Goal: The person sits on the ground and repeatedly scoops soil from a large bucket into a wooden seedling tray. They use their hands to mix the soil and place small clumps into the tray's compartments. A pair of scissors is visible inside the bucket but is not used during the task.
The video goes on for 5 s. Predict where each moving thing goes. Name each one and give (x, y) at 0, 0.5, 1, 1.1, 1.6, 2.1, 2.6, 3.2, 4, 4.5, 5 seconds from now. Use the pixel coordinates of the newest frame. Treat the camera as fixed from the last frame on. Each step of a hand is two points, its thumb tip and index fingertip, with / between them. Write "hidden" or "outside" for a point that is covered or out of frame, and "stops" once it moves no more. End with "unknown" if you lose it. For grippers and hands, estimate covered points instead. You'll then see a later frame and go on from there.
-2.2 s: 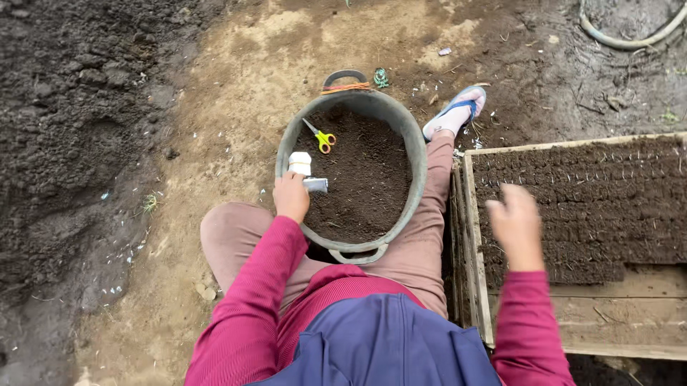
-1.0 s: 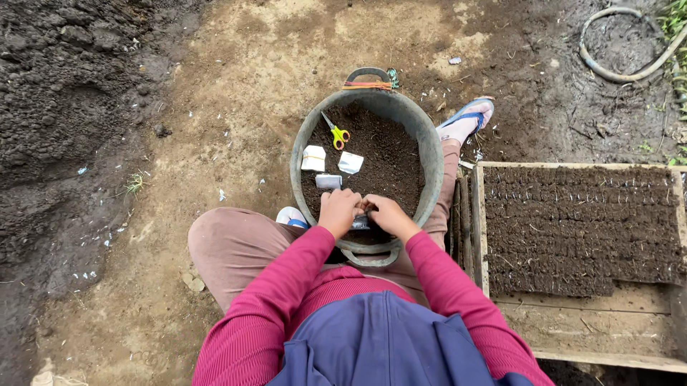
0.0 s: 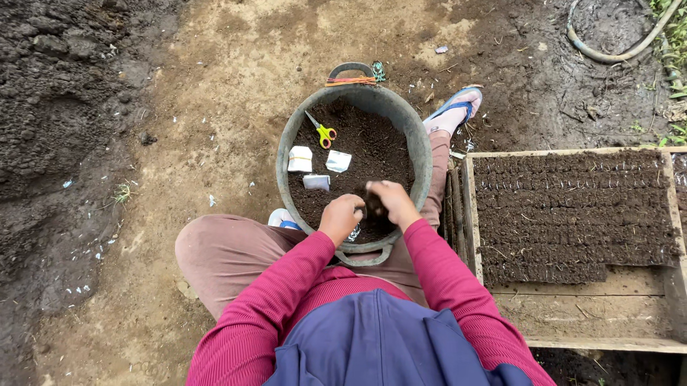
small clear plastic seedling bag: (359, 211) (364, 205) (358, 205) (359, 208) (548, 257) hidden hidden hidden hidden hidden hidden
small clear plastic seedling bag: (353, 233) (353, 233) (353, 233) (353, 233) (353, 233) (353, 233) (353, 233) (355, 218) (338, 210) (355, 202) (359, 205)
left hand: (359, 210)/(362, 206) (365, 213)/(359, 212) (353, 209)/(358, 199) (347, 211)/(351, 197) (519, 271)/(527, 254) (520, 269)/(533, 256) (346, 215)/(339, 208) (351, 212)/(351, 202) (332, 204)/(335, 209) (346, 210)/(349, 206) (355, 215)/(351, 209)
right hand: (365, 189)/(369, 191) (377, 168)/(365, 186) (356, 219)/(352, 189) (358, 216)/(355, 199) (537, 261)/(548, 249) (614, 272)/(616, 267) (493, 204)/(493, 198) (354, 210)/(355, 203) (352, 211)/(341, 207) (360, 191)/(361, 191) (367, 163)/(356, 177)

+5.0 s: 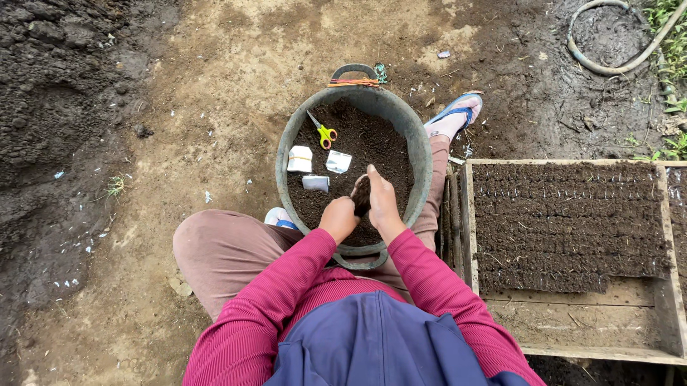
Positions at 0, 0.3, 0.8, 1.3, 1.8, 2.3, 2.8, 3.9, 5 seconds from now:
small clear plastic seedling bag: (359, 208) (354, 205) (347, 208) (348, 204) (348, 202) (346, 208) (349, 213) (353, 213) (637, 291)
left hand: (355, 218)/(351, 212) (353, 216)/(348, 213) (339, 208)/(349, 199) (353, 217)/(351, 203) (354, 215)/(352, 199) (353, 220)/(354, 204) (355, 225)/(357, 208) (363, 227)/(363, 211) (564, 291)/(575, 274)
right hand: (369, 167)/(358, 181) (355, 179)/(348, 189) (358, 214)/(353, 207) (347, 218)/(352, 209) (360, 194)/(365, 190) (350, 218)/(356, 208) (365, 196)/(372, 196) (369, 169)/(358, 190) (635, 291)/(648, 286)

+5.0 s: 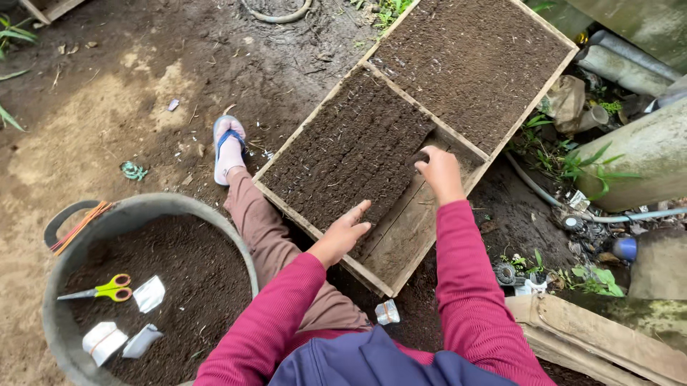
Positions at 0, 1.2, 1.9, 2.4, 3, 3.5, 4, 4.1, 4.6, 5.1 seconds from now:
small clear plastic seedling bag: hidden (179, 290) (186, 344) (187, 335) (189, 339) (168, 336) (196, 315) (195, 309) (176, 318) (185, 318)
crumpled white plastic piece: (149, 294) (183, 300) (189, 351) stops
left hand: (367, 224)/(366, 202) (174, 298)/(169, 296) (186, 345)/(179, 350) (180, 337)/(169, 333) (179, 337)/(178, 343) (159, 339)/(164, 331) (194, 320)/(197, 317) (197, 317)/(197, 316) (196, 318)/(196, 317) (177, 329)/(173, 311)
right hand: (413, 166)/(417, 154) (204, 261)/(191, 252) (177, 342)/(180, 338) (181, 329)/(182, 326) (197, 335)/(193, 329) (188, 305)/(176, 296) (164, 293)/(170, 295) (149, 289)/(157, 294) (145, 305)/(152, 316) (179, 341)/(161, 318)

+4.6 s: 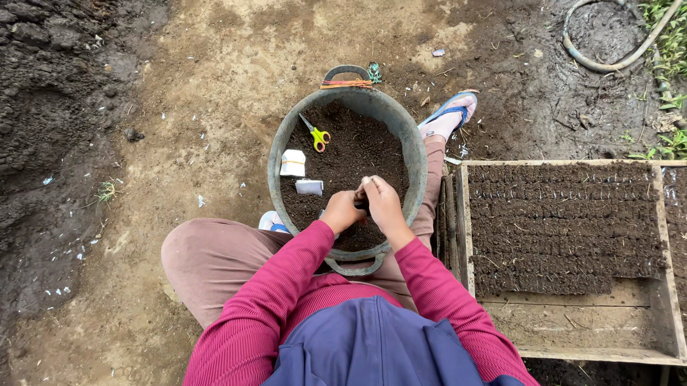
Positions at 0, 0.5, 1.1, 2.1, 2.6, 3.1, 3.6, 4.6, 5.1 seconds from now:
small clear plastic seedling bag: (361, 202) (362, 207) (488, 234) hidden hidden hidden hidden hidden hidden
small clear plastic seedling bag: hidden hidden (452, 230) (491, 233) (414, 217) (371, 218) (334, 181) (363, 187) (377, 198)
left hand: (362, 214)/(360, 212) (346, 207)/(352, 193) (454, 225)/(453, 221) (493, 237)/(492, 232) (415, 208)/(416, 204) (362, 209)/(363, 212) (330, 181)/(335, 180) (365, 200)/(362, 195) (361, 204)/(366, 186)
right hand: (366, 177)/(360, 188) (354, 218)/(359, 193) (483, 243)/(493, 228) (597, 244)/(593, 232) (417, 208)/(417, 203) (380, 219)/(383, 213) (347, 171)/(344, 161) (368, 161)/(361, 172) (376, 206)/(374, 187)

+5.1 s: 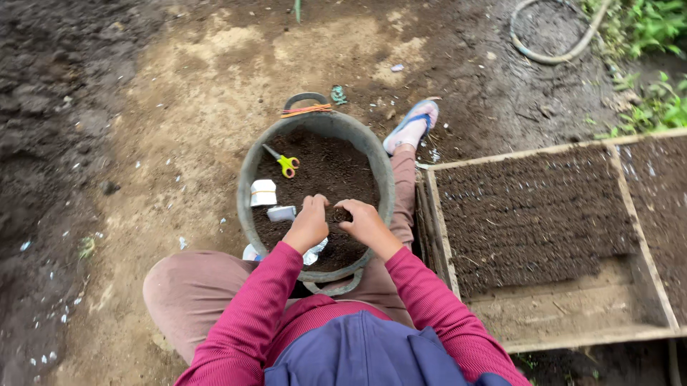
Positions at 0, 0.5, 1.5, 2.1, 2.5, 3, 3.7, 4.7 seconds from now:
small clear plastic seedling bag: (340, 216) (568, 260) hidden hidden hidden hidden hidden hidden
small clear plastic seedling bag: hidden hidden hidden (324, 245) (325, 243) (322, 242) (311, 238) (338, 226)
left hand: (327, 224)/(330, 206) (489, 278)/(499, 268) (306, 225)/(304, 226) (320, 235)/(319, 224) (321, 232)/(317, 231) (319, 231)/(314, 230) (307, 227)/(312, 230) (337, 236)/(332, 234)
right hand: (340, 223)/(336, 206) (556, 266)/(563, 256) (400, 208)/(400, 205) (325, 231)/(327, 230) (326, 231)/(323, 229) (323, 231)/(321, 228) (335, 228)/(325, 224) (342, 190)/(335, 206)

